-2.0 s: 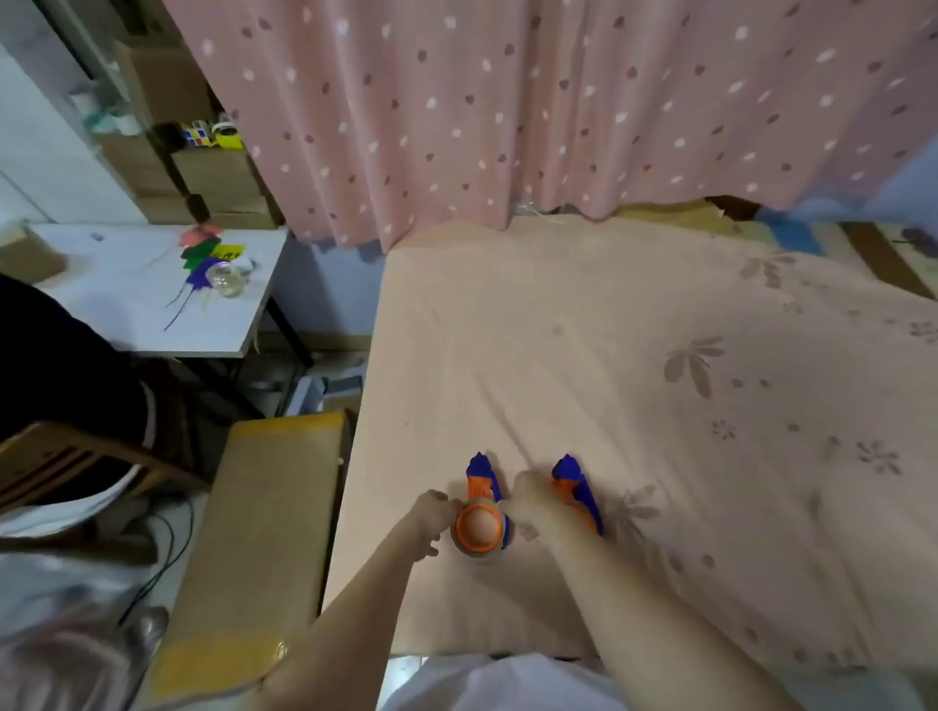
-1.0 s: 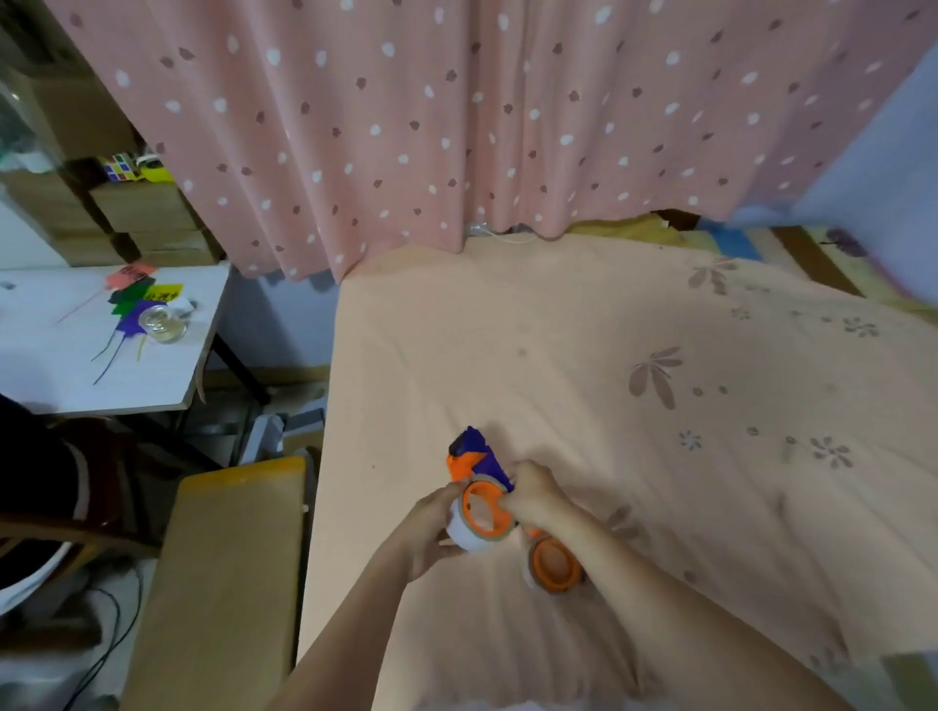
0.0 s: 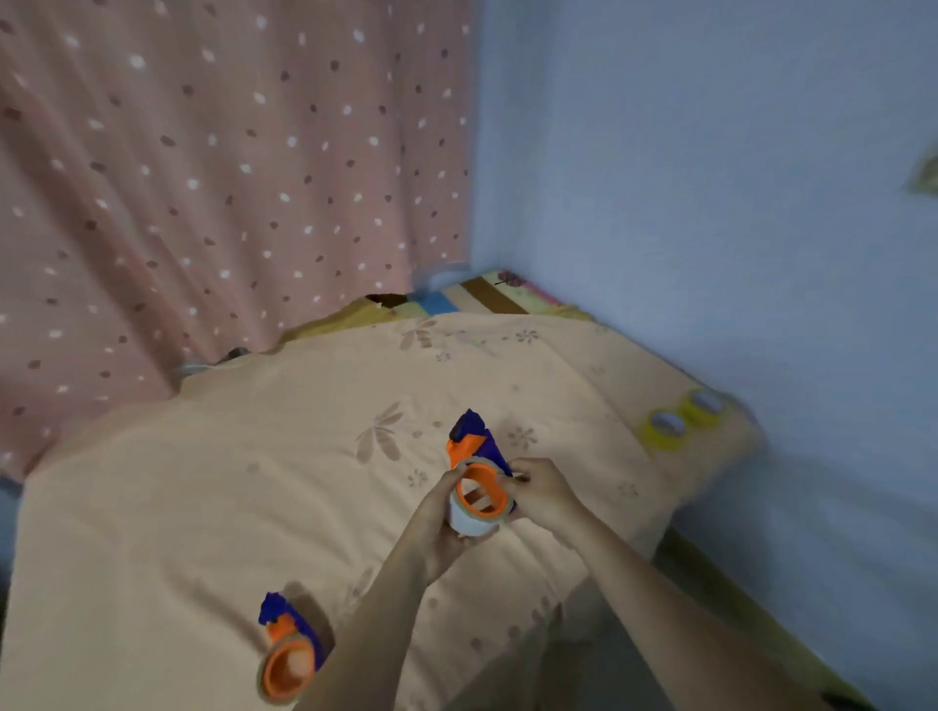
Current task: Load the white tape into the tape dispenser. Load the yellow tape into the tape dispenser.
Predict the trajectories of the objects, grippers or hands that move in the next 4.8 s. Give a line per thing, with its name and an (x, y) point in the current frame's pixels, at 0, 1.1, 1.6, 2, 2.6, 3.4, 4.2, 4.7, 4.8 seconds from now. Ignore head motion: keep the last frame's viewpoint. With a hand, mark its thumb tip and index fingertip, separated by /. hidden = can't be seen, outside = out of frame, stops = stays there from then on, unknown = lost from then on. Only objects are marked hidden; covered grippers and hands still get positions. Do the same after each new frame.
orange and blue tape dispenser: (478, 463) (655, 350) (644, 331) (631, 328) (620, 325) (595, 365) (585, 379) (604, 379) (607, 380)
white tape roll with green core: (479, 498) (655, 370) (650, 349) (636, 346) (639, 342) (632, 361) (616, 389) stops
left hand: (470, 468)/(485, 475) (642, 350)/(649, 363) (644, 327)/(643, 340) (634, 323)/(630, 331) (614, 332)/(619, 336) (587, 363)/(581, 375) (581, 381)/(569, 387) (600, 379)/(587, 387) (602, 380)/(590, 387)
right hand: (493, 477)/(493, 489) (670, 359)/(670, 365) (658, 337)/(649, 345) (642, 328)/(637, 330) (641, 338)/(622, 329) (635, 375)/(625, 344) (618, 400)/(609, 371) (654, 433)/(653, 405) (660, 435)/(655, 409)

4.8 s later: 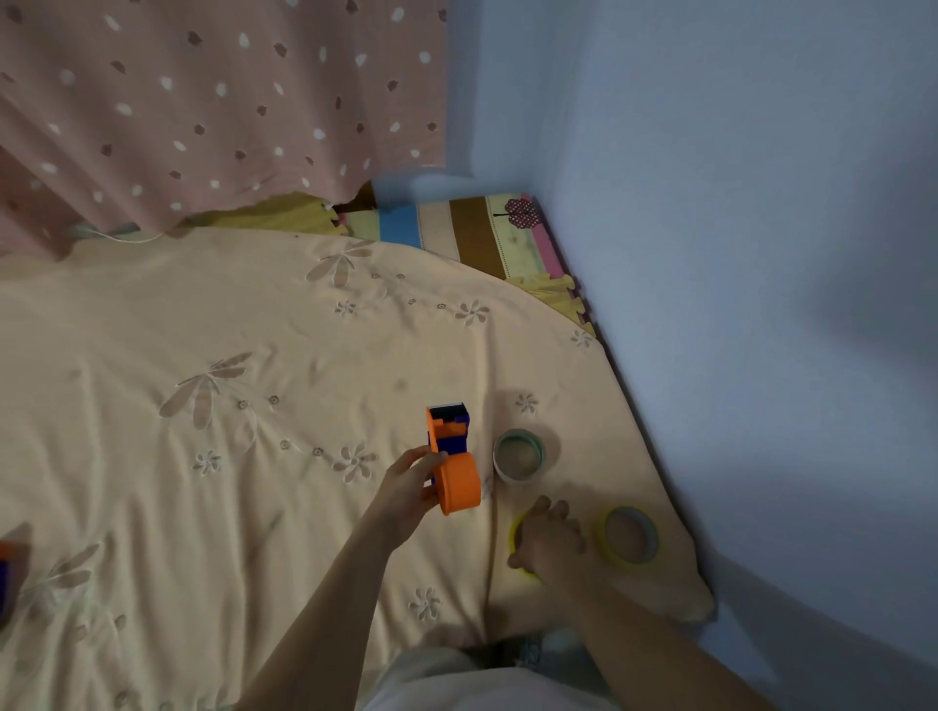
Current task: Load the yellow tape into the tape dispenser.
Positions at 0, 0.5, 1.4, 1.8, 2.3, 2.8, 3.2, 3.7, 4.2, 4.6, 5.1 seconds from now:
orange and blue tape dispenser: (453, 459) (445, 426) (487, 398) (482, 387) (398, 402) (206, 514) outside outside outside outside outside
yellow tape roll: (533, 542) (519, 460) (475, 440) (471, 427) (388, 441) (211, 566) outside outside outside outside outside
left hand: (444, 457)/(441, 451) (432, 433)/(441, 421) (473, 451)/(480, 420) (467, 442)/(475, 410) (371, 432)/(376, 433) (174, 564)/(191, 587) outside outside outside outside outside
right hand: (509, 562)/(544, 512) (518, 459)/(532, 433) (504, 406)/(514, 381) (485, 417)/(494, 414) (405, 426)/(408, 428) (231, 545)/(235, 552) outside outside outside outside outside

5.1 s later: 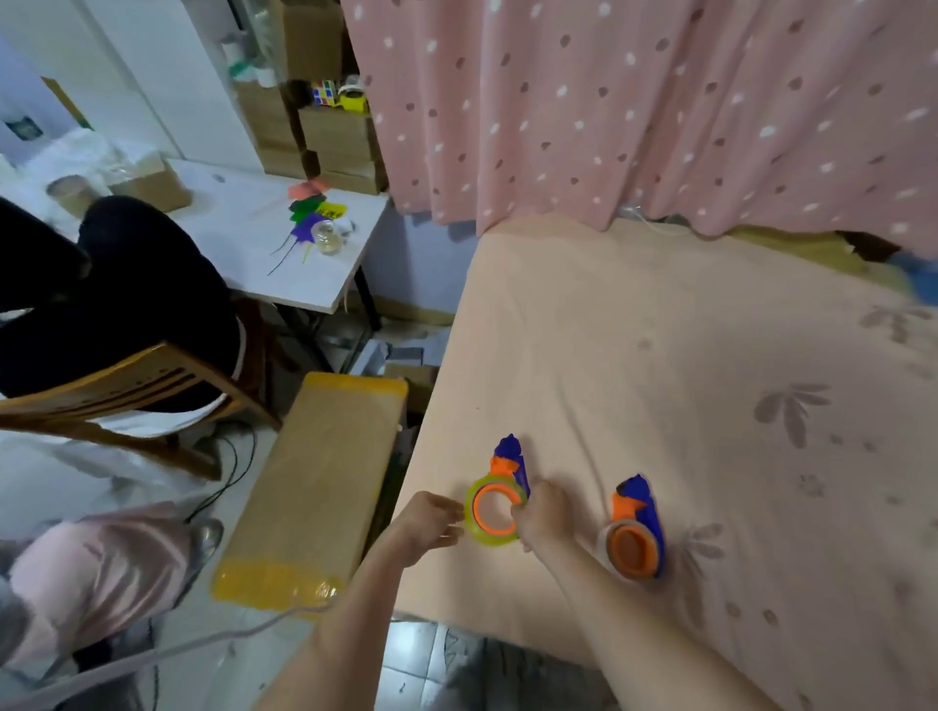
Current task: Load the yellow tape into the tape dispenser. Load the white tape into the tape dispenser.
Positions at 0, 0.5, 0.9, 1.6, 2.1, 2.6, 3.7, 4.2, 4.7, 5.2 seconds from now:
orange and blue tape dispenser: (636, 526) (636, 526) (636, 526) (637, 521) (725, 516) outside outside outside outside outside
white tape roll: (629, 551) (629, 551) (629, 551) (633, 547) (705, 547) (917, 709) outside outside outside outside
left hand: (458, 517)/(468, 519) (459, 533)/(480, 524) (471, 488)/(472, 502) (613, 544)/(615, 537) (727, 518)/(723, 531) outside outside outside outside outside
right hand: (524, 508)/(522, 509) (517, 504)/(528, 495) (580, 499)/(581, 484) (663, 543)/(664, 535) (726, 558)/(727, 559) outside outside outside outside outside

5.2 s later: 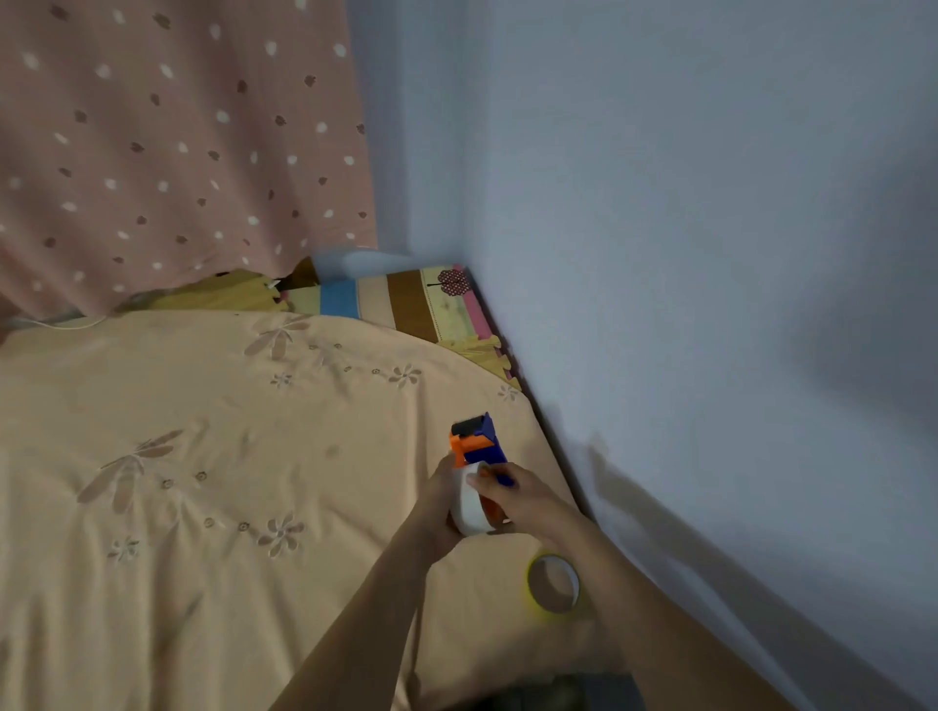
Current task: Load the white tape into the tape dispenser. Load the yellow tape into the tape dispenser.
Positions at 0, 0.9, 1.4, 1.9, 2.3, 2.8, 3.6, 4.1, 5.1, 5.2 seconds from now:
orange and blue tape dispenser: (478, 459) (429, 461) (433, 465) (467, 478) (443, 468) (454, 425) (444, 429) (334, 475) outside outside
white tape roll: (478, 500) (513, 495) (509, 494) (512, 504) (512, 504) (512, 504) (512, 504) (512, 504) hidden hidden
yellow tape roll: (553, 583) (553, 583) (553, 583) (549, 579) (545, 537) (469, 463) (428, 462) (328, 514) outside outside
left hand: (471, 451)/(495, 465) (427, 459)/(419, 457) (432, 459)/(424, 459) (467, 472)/(455, 468) (443, 466)/(442, 453) (439, 436)/(447, 418) (423, 461)/(424, 445) (316, 498)/(315, 499) outside outside
right hand: (466, 472)/(476, 476) (500, 514)/(520, 466) (490, 506)/(528, 466) (510, 590)/(570, 543) (529, 548)/(553, 523) (468, 487)/(479, 427) (449, 450)/(470, 441) (346, 498)/(346, 507) outside outside

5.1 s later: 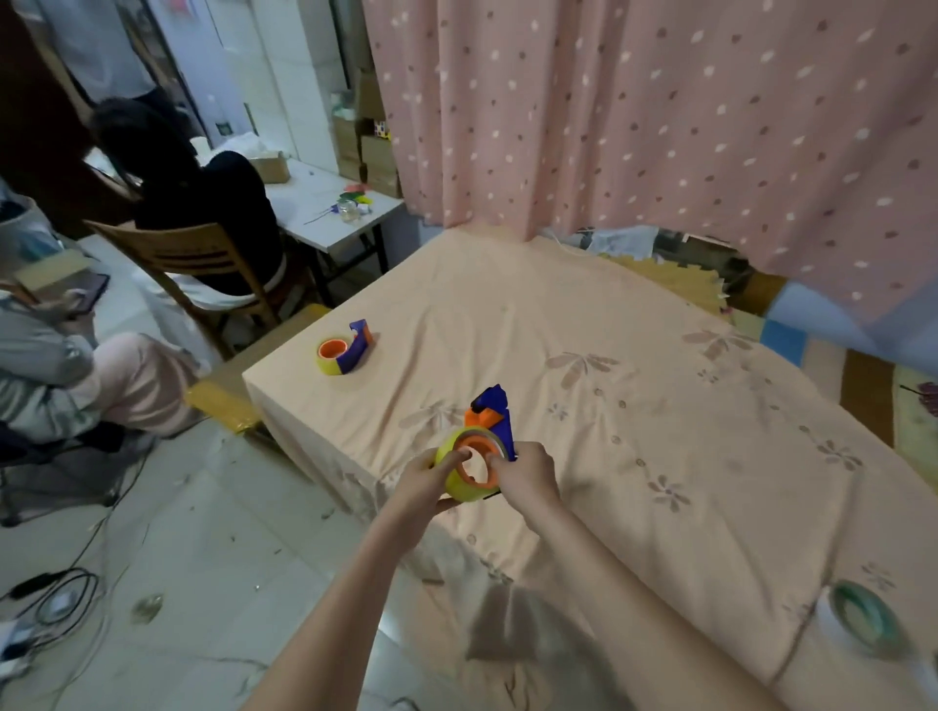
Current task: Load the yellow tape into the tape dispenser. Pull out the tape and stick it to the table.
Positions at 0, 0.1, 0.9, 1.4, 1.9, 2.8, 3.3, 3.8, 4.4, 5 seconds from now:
orange and blue tape dispenser: (488, 434) (448, 425) (375, 321) (385, 284) (402, 282) (420, 267) (424, 270) (429, 274) (428, 279) (417, 274)
yellow tape roll: (472, 465) (431, 454) (356, 335) (370, 300) (388, 297) (403, 288) (409, 289) (412, 292) (407, 295) (393, 286)
left hand: (467, 449)/(469, 452) (422, 433)/(430, 443) (348, 321)/(350, 318) (369, 283)/(382, 286) (387, 286)/(405, 282) (411, 276)/(430, 274) (412, 283)/(431, 275) (423, 277)/(436, 281) (411, 287)/(435, 284) (386, 287)/(423, 281)
right hand: (489, 452)/(494, 469) (452, 444)/(455, 459) (372, 342)/(378, 344) (382, 310)/(381, 313) (397, 299)/(395, 299) (413, 272)/(407, 268) (437, 256)/(432, 256) (447, 250)/(442, 249) (461, 246)/(450, 245) (466, 240)/(466, 236)

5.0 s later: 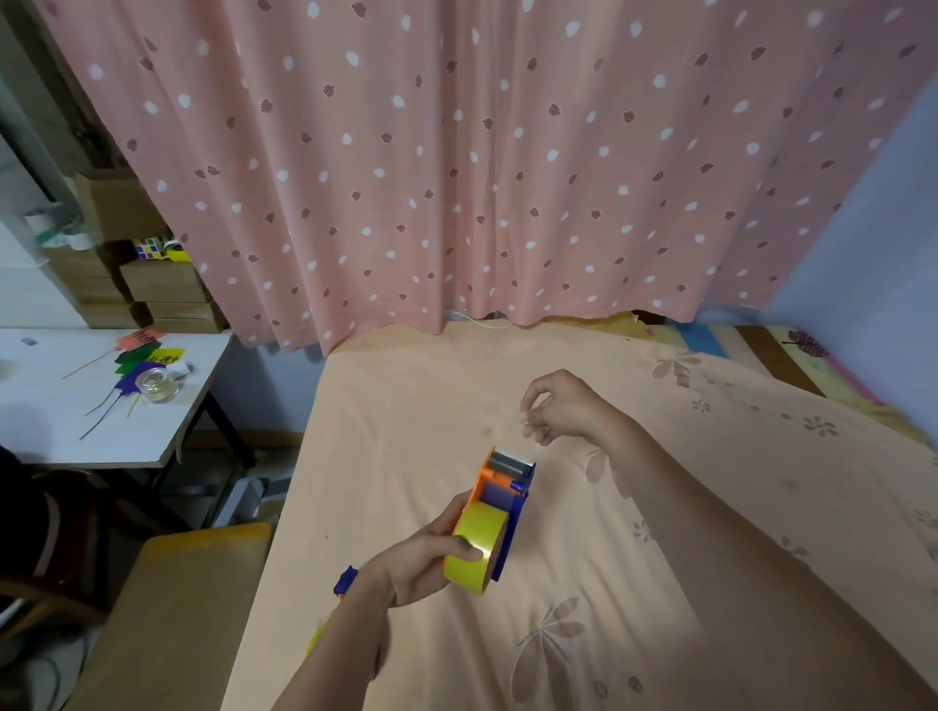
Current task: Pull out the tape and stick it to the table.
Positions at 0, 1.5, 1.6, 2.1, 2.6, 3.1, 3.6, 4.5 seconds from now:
orange and blue tape dispenser: (498, 504) (462, 471) (459, 470) (456, 463) (454, 459) (447, 454) (469, 449) (508, 549)
yellow tape roll: (476, 547) (442, 498) (440, 498) (437, 491) (435, 486) (428, 481) (455, 477) (508, 566)
left hand: (482, 562)/(498, 505) (426, 470)/(475, 476) (423, 468)/(477, 475) (418, 462)/(477, 469) (420, 460)/(483, 465) (413, 456)/(471, 458) (436, 449)/(473, 450) (510, 539)/(516, 552)
right hand: (527, 418)/(528, 414) (510, 418)/(511, 419) (507, 425)/(510, 425) (502, 432)/(507, 439) (496, 422)/(496, 424) (490, 437)/(493, 443) (494, 457)/(479, 470) (514, 569)/(505, 569)

